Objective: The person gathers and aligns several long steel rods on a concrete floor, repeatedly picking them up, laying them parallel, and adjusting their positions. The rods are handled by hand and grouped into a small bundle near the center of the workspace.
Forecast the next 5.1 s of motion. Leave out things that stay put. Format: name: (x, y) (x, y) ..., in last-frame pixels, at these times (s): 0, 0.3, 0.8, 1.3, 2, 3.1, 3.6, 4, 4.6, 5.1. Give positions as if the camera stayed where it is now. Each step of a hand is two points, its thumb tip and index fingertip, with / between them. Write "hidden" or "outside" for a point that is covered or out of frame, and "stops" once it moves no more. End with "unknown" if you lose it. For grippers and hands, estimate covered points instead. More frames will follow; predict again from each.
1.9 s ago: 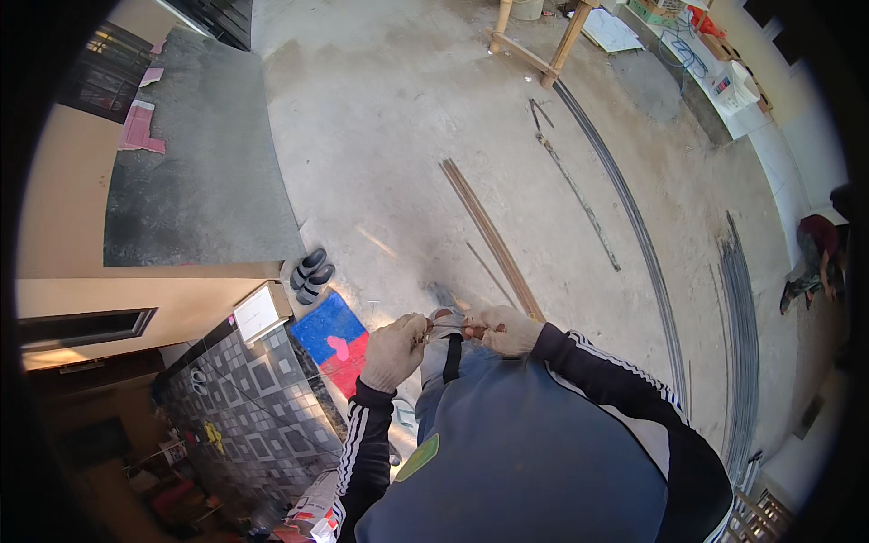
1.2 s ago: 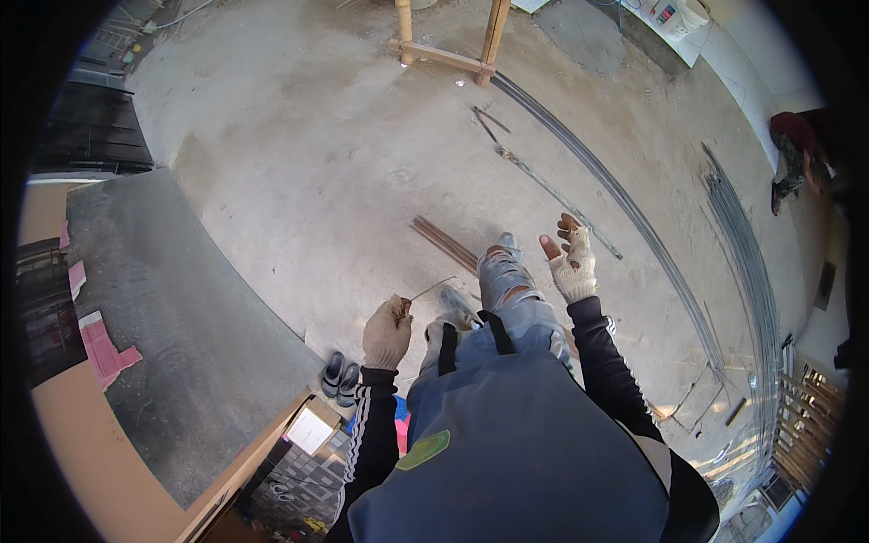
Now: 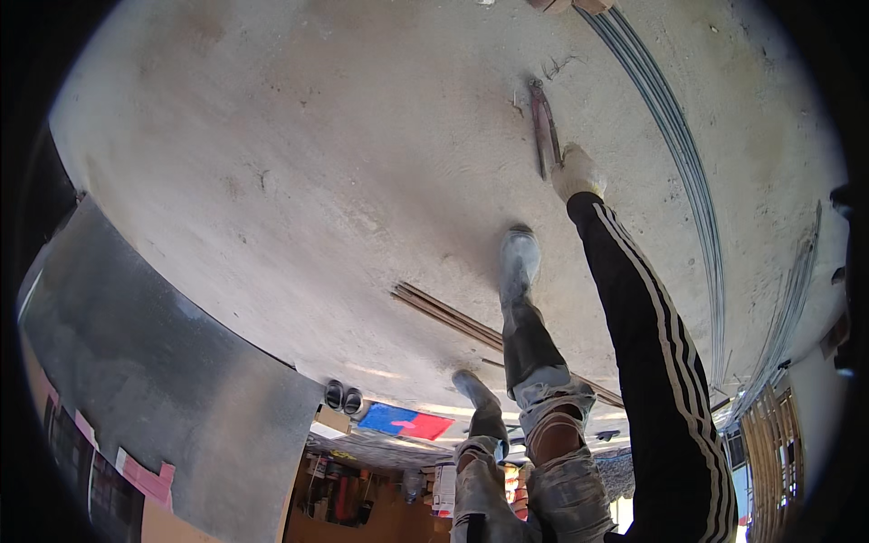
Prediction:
steel pincer pliers: (545, 125) (546, 122) (547, 150) (637, 461) hidden (468, 481) (500, 491) (524, 497) (580, 496) (603, 468)
thin tie wire: hidden hidden (427, 523) (390, 510) (386, 507) (533, 498) (620, 480) (621, 483) (648, 479) (646, 489)
left hand: outside (412, 540)/(417, 541) (417, 541)/(418, 540) (377, 498)/(380, 496) (363, 472)/(363, 467) (519, 490)/(518, 489) (623, 487)/(623, 482) (623, 487)/(623, 484) (645, 477)/(644, 474) (645, 488)/(644, 486)
right hand: (552, 167)/(569, 152) (543, 165)/(570, 149) (538, 163)/(545, 172) (601, 491)/(613, 477) (486, 500)/(485, 501) (460, 484)/(456, 482) (481, 494)/(478, 493) (521, 503)/(519, 503) (579, 502)/(576, 500) (603, 475)/(597, 473)

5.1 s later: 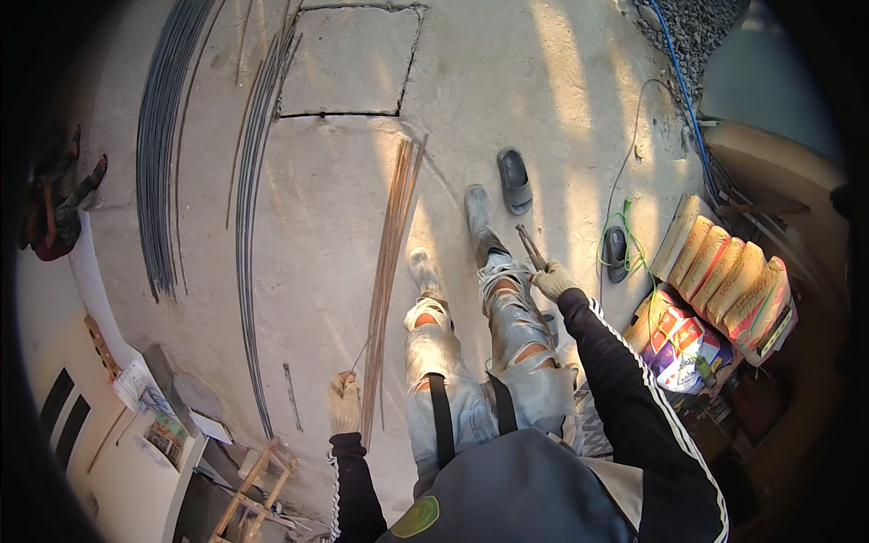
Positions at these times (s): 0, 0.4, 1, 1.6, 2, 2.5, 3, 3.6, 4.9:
steel pincer pliers: (532, 252) (515, 167) (516, 154) stops
thin tie wire: (360, 356) (386, 277) (428, 169) (477, 123) (469, 114) stops
left hand: (352, 379)/(353, 377) (385, 349)/(384, 344) (469, 201)/(470, 196) (447, 253)/(444, 245) (432, 342)/(431, 335) (476, 366)/(471, 360) (474, 372)/(475, 369) (475, 349)/(467, 344) (507, 353)/(513, 345)
right hand: (530, 277)/(544, 272) (516, 188)/(528, 180) (491, 205)/(484, 199) (503, 158)/(503, 160) (500, 184)/(498, 182) (509, 335)/(508, 332) (523, 335)/(518, 334) (519, 356)/(512, 349) (553, 319)/(553, 307)

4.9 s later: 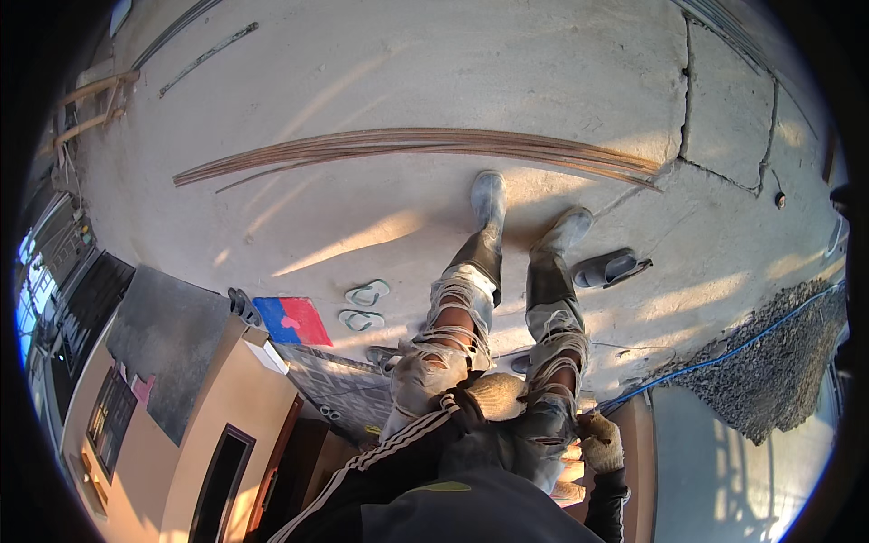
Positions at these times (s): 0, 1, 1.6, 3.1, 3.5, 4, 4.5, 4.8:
bundle of rusty steel rods: (421, 140) (399, 128) (395, 119) (518, 135) (502, 131) (504, 135) (496, 139) (478, 141)
left hand: (523, 406)/(522, 397) (456, 155)/(452, 148) (443, 167)/(436, 160) (563, 143)/(578, 122) (590, 176)/(606, 148) (605, 178)/(610, 174) (595, 178)/(599, 173) (600, 179)/(602, 170)
right hand: (581, 434)/(581, 421) (590, 167)/(596, 164) (566, 179)/(576, 179) (661, 191)/(662, 187) (655, 190)/(658, 187) (649, 188)/(652, 183) stops

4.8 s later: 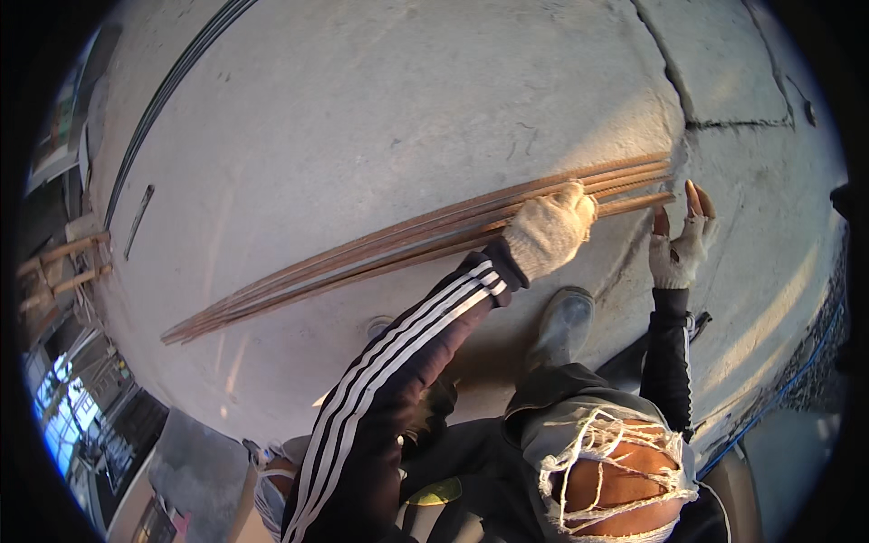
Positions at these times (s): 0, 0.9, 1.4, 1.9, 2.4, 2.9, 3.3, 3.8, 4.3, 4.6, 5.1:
bundle of rusty steel rods: (421, 240) (327, 270) (326, 266) (416, 240) (431, 235) (418, 246) (409, 254) (411, 251) (411, 262) (391, 280) (481, 278)
left hand: (584, 227)/(582, 211) (570, 248)/(563, 238) (549, 224)/(540, 212) (541, 227)/(538, 209) (535, 240)/(531, 185) (532, 239)/(527, 190) (534, 240)/(529, 197) (538, 238)/(529, 199) (539, 253)/(529, 217) (545, 262)/(537, 234) (547, 289)/(533, 275)
right hand: (664, 207)/(679, 183) (632, 218)/(649, 215) (618, 187)/(637, 188) (621, 206)/(630, 200) (668, 175)/(673, 154) (626, 220)/(616, 174) (616, 221)/(604, 177) (611, 219)/(598, 183) (614, 225)/(602, 200) (620, 237)/(609, 213) (694, 205)/(688, 177)

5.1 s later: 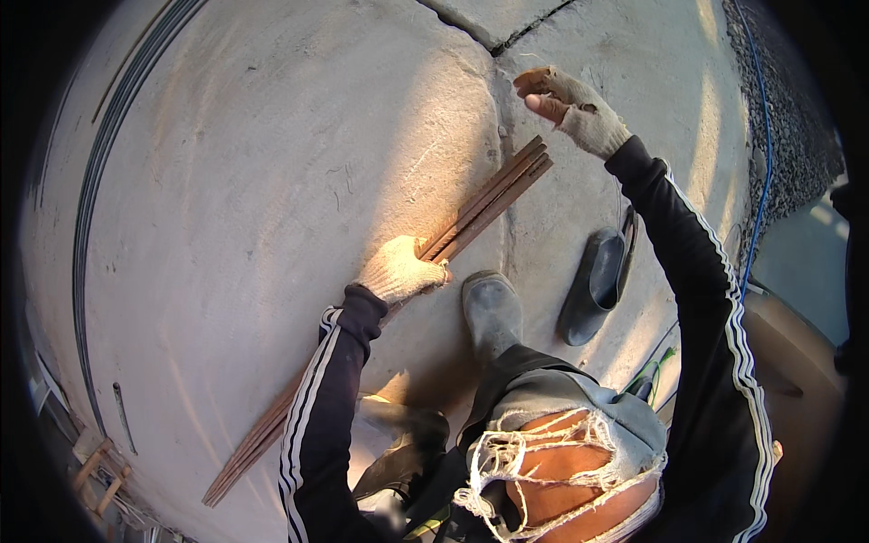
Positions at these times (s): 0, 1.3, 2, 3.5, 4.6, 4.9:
left hand: (450, 278)/(433, 274) (454, 294)/(437, 290) (444, 279)/(425, 280) (441, 284)/(421, 278) (446, 289)/(428, 289) (454, 293)/(428, 296)
right hand: (530, 113)/(514, 93) (515, 94)/(485, 149) (550, 152)/(553, 145) (519, 166)/(524, 170) (494, 99)/(450, 152) (474, 132)/(457, 182)

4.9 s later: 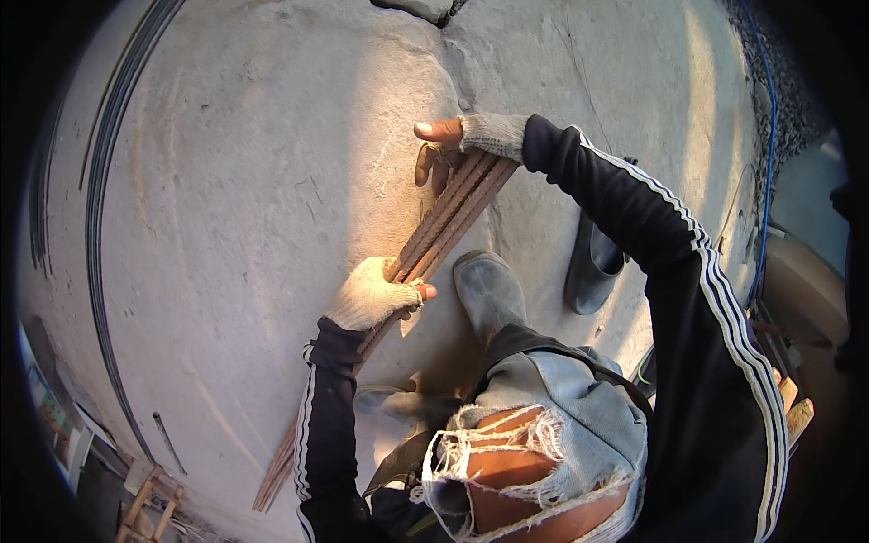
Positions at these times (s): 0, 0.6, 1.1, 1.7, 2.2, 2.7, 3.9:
bundle of rusty steel rods: (377, 326) (379, 308) (378, 283) (375, 282) (369, 287) (363, 309) (360, 314)
thin tie wire: (581, 81) (581, 81) (581, 81) (581, 81) (616, 117) (472, 191) (408, 170)
left hand: (436, 290)/(413, 295) (428, 286)/(411, 289) (420, 281)/(403, 282) (415, 278)/(403, 277) (415, 277)/(406, 274) (416, 280)/(404, 283) (404, 246)/(391, 234)
right hand: (425, 121)/(425, 173) (435, 87)/(396, 122) (590, 72)/(577, 69) (628, 204)/(616, 188) (620, 184)/(615, 176) (508, 200)/(499, 198) (424, 183)/(417, 198)

